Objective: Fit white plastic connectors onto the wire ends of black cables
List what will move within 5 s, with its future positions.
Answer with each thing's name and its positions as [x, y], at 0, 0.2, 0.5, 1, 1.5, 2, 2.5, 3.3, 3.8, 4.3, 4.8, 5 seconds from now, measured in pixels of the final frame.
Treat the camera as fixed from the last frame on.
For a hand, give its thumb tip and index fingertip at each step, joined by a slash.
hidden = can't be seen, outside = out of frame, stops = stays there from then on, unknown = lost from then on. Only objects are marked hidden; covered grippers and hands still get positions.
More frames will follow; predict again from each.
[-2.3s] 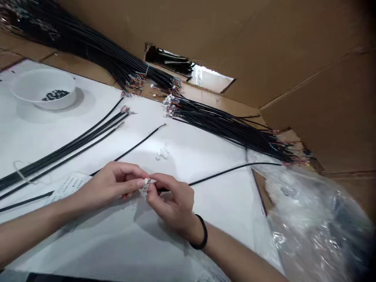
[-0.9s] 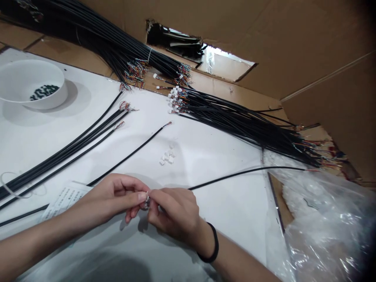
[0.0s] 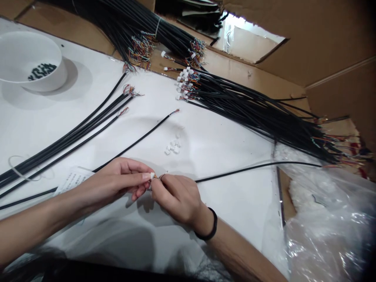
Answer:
black cable with colored wire ends: [232, 172] [231, 170] [228, 170] [229, 169] [232, 167] [232, 169] [232, 167] [229, 165] [228, 159] stops
right hand: [156, 184]/[148, 183] [154, 186]/[147, 177] [155, 180]/[152, 179] [155, 183]/[155, 180] [155, 177]/[153, 175] [155, 178]/[152, 174] [157, 181]/[151, 173] [159, 180]/[151, 178] [167, 168]/[158, 167] [158, 174]/[159, 181] stops

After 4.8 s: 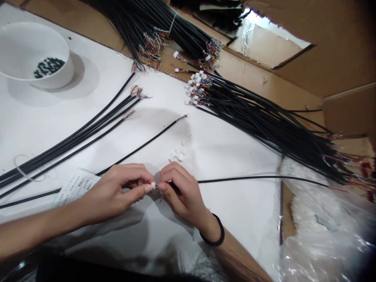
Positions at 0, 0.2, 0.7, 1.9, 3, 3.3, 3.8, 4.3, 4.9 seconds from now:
left hand: [153, 185]/[152, 193] [153, 185]/[153, 191] [151, 185]/[152, 191] [156, 184]/[145, 200] [154, 187]/[153, 192] stops

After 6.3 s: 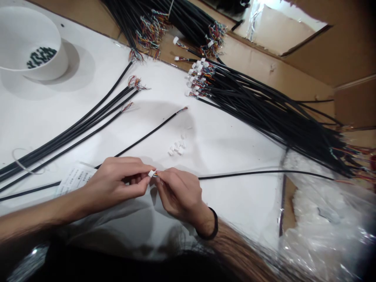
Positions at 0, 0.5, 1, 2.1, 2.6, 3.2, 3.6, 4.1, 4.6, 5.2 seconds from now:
white plastic connector: [151, 173] [149, 172] [149, 171] [148, 171] [146, 162] [145, 162] [147, 164] [143, 164] [142, 163] [146, 163]
left hand: [148, 176]/[156, 175] [146, 176]/[152, 174] [145, 176]/[150, 178] [144, 175]/[144, 182] [146, 164]/[151, 169] [144, 163]/[147, 171] [146, 166]/[146, 177] [142, 168]/[141, 175] [141, 167]/[138, 175] [146, 165]/[149, 174]

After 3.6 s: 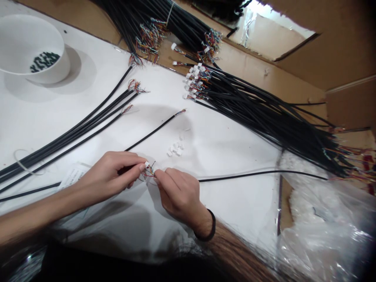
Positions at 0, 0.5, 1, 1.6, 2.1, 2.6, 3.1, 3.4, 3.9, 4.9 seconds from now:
left hand: [145, 166]/[146, 178] [141, 168]/[140, 176] [141, 168]/[137, 176] [146, 165]/[148, 175] [148, 167]/[148, 176] [147, 164]/[148, 176] [147, 165]/[148, 176] [148, 168]/[148, 179] [147, 168]/[148, 179] [148, 165]/[141, 181]
right hand: [161, 179]/[153, 174] [160, 177]/[152, 175] [157, 178]/[151, 176] [154, 179]/[153, 177] [155, 179]/[153, 177] [154, 180]/[153, 181] stops

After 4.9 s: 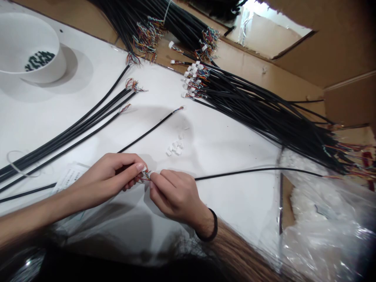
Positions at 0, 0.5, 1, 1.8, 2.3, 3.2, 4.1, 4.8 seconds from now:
black cable with colored wire ends: [233, 173] [232, 173] [232, 173] [232, 172] [236, 172] [238, 176] [239, 179] [232, 168]
right hand: [152, 182]/[151, 183] [152, 182]/[152, 185] [152, 183]/[153, 188] [152, 183]/[152, 186] [151, 183]/[153, 187] [161, 175]/[155, 167] [165, 179]/[149, 165] [163, 184]/[148, 169]

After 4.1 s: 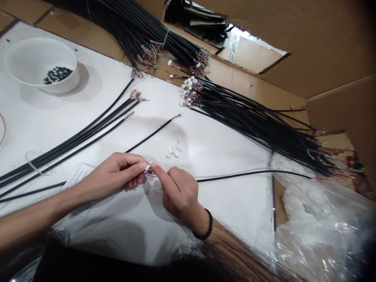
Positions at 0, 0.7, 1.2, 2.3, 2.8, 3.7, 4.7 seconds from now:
black cable with colored wire ends: [229, 176] [223, 167] [223, 168] [222, 190] stops
left hand: [151, 164]/[141, 183] [150, 166]/[142, 186] [149, 166]/[146, 181] [147, 177]/[146, 177] [149, 176]/[147, 176] [149, 175]/[145, 177] [146, 177]/[144, 178]
right hand: [165, 178]/[151, 165] [163, 182]/[150, 168] [165, 182]/[150, 168] [158, 180]/[151, 172] [159, 180]/[152, 173] [158, 177]/[153, 168] [157, 178]/[151, 171]

